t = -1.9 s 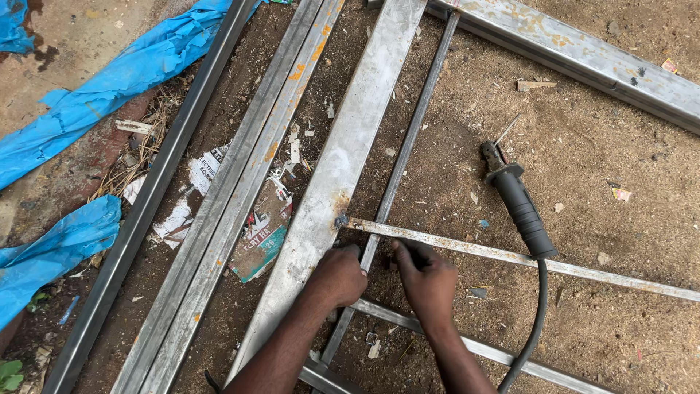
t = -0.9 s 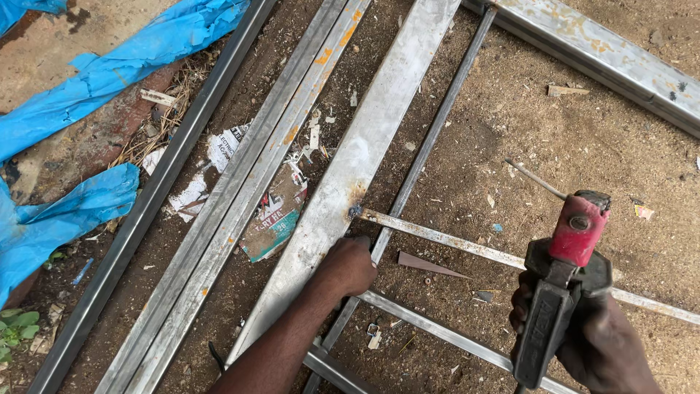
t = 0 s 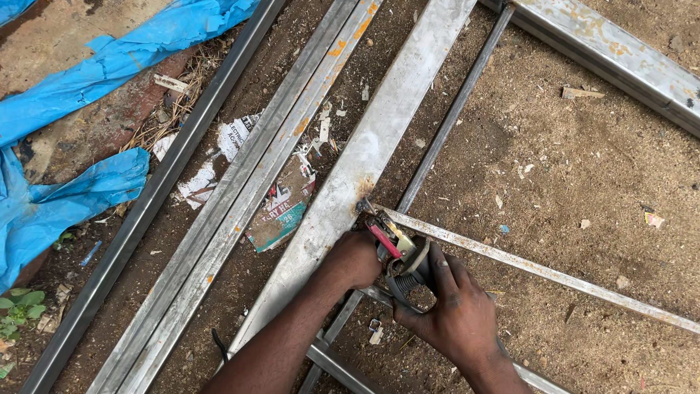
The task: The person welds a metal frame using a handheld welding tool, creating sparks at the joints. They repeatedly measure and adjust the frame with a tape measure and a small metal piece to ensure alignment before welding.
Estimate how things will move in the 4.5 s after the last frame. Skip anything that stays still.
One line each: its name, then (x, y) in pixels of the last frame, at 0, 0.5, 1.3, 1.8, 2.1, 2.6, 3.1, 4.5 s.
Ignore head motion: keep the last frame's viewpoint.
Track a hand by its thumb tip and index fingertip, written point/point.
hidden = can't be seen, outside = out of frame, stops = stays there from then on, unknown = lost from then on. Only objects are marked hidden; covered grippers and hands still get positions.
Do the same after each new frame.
red and black welding electrode holder: (407, 263) (403, 260) (405, 264) (407, 264) (437, 266) (461, 293) (465, 284) (467, 274)
left hand: (367, 271)/(363, 261) (368, 263)/(373, 256) (370, 261)/(374, 256) (368, 263)/(373, 259) (370, 269)/(368, 251) (371, 267)/(368, 249) (374, 266)/(369, 246) (381, 260)/(373, 246)
right hand: (393, 310)/(434, 237) (395, 315)/(431, 240) (398, 312)/(432, 243) (400, 312)/(431, 243) (421, 306)/(464, 256) (454, 335)/(483, 286) (452, 326)/(474, 272) (451, 315)/(472, 268)

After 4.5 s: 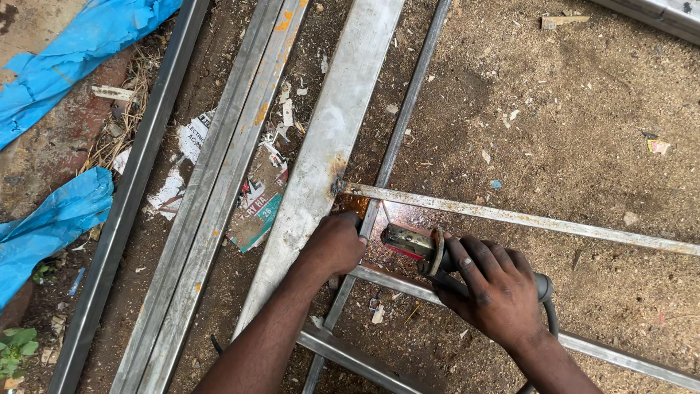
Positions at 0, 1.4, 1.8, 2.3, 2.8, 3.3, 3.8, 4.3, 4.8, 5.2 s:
red and black welding electrode holder: (433, 255) (463, 258) (551, 274) (604, 305) (572, 313) stops
small tape measure: hidden (350, 218) (349, 217) (352, 219) (350, 219) (349, 220) (344, 223) outside hidden hidden
left hand: (362, 242)/(352, 229) (362, 241)/(354, 234) (359, 242)/(354, 236) (362, 244)/(355, 233) (360, 249)/(355, 238) (360, 253)/(353, 241) (360, 245)/(352, 234) (247, 370)/(256, 345) (350, 291)/(334, 283) (338, 292)/(329, 285)
right hand: (438, 288)/(453, 238) (443, 296)/(457, 238) (548, 321)/(557, 269) (618, 325)/(607, 314) (609, 307)/(617, 279) (429, 284)/(429, 254) (375, 302)/(374, 299) (334, 306)/(344, 316) (332, 306)/(346, 319) (339, 325)/(346, 327)

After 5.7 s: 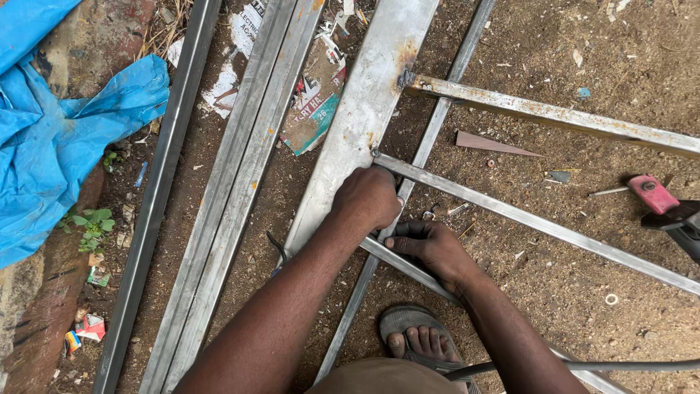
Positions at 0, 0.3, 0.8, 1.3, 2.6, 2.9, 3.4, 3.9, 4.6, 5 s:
small tapered rusty metal piece: (490, 144) (490, 144) (490, 144) (490, 144) (421, 248) (398, 246) (389, 241) (380, 236) (375, 234) (400, 253)
right hand: (388, 242)/(392, 240) (385, 246)/(389, 245) (394, 245)/(395, 240) (523, 152)/(529, 132) (442, 277)/(431, 261) (420, 268)/(414, 261) (406, 257)/(408, 251) (389, 249)/(398, 249) (382, 246)/(396, 241) (379, 247)/(394, 248)

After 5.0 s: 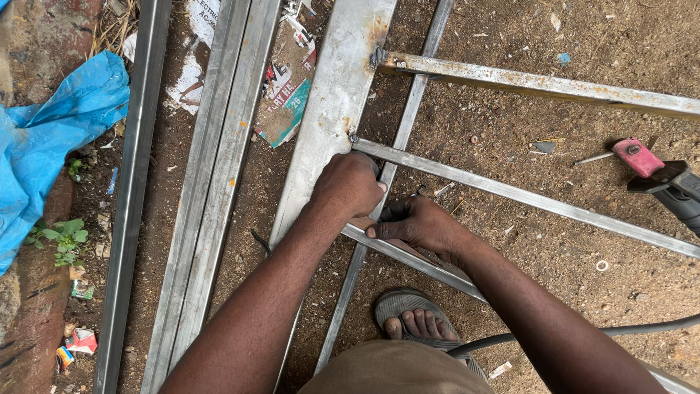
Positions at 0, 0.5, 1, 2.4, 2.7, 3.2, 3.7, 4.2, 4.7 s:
red and black welding electrode holder: (670, 186) (670, 186) (670, 186) (670, 186) (666, 173) (691, 198) outside (512, 284) (463, 288)
small tapered rusty metal piece: (392, 241) (395, 243) (396, 244) (466, 230) stops
right hand: (369, 236)/(385, 235) (368, 237)/(385, 234) (367, 237)/(380, 233) (658, 144)/outside (623, 188)/(671, 190) (669, 219)/(663, 198) outside/(675, 219) (530, 309)/(523, 266) (456, 324)/(470, 266)

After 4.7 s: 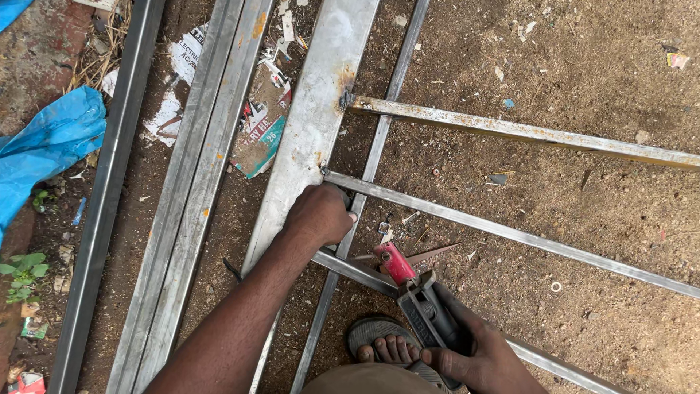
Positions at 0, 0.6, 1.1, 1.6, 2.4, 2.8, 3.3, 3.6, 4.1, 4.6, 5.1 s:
red and black welding electrode holder: (429, 312) (432, 308) (431, 304) (431, 303) (430, 303) (426, 303) (437, 301) (436, 293) (427, 304) stops
right hand: (424, 348)/(437, 291) (427, 344)/(439, 291) (429, 343)/(441, 284) (426, 345)/(441, 287) (426, 348)/(440, 284) (420, 349)/(436, 285) (441, 326)/(444, 281) (430, 348)/(452, 273) (423, 356)/(441, 286) (427, 357)/(442, 289) (426, 352)/(437, 285)

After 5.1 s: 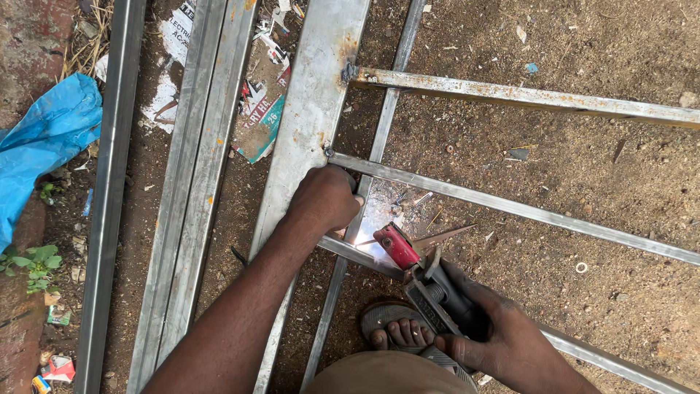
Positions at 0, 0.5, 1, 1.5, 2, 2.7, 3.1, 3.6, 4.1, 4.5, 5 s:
red and black welding electrode holder: (437, 291) (458, 287) (439, 294) (432, 295) (433, 295) (546, 165) (517, 143) (472, 282) (434, 292) (431, 291) (557, 186)
right hand: (438, 341)/(451, 271) (449, 331)/(467, 269) (442, 328)/(449, 278) (438, 327)/(445, 282) (440, 336)/(445, 279) (506, 210)/(526, 139) (489, 189)/(502, 120) (485, 330)/(486, 269) (435, 336)/(443, 274) (433, 335)/(441, 272) (533, 231)/(553, 167)

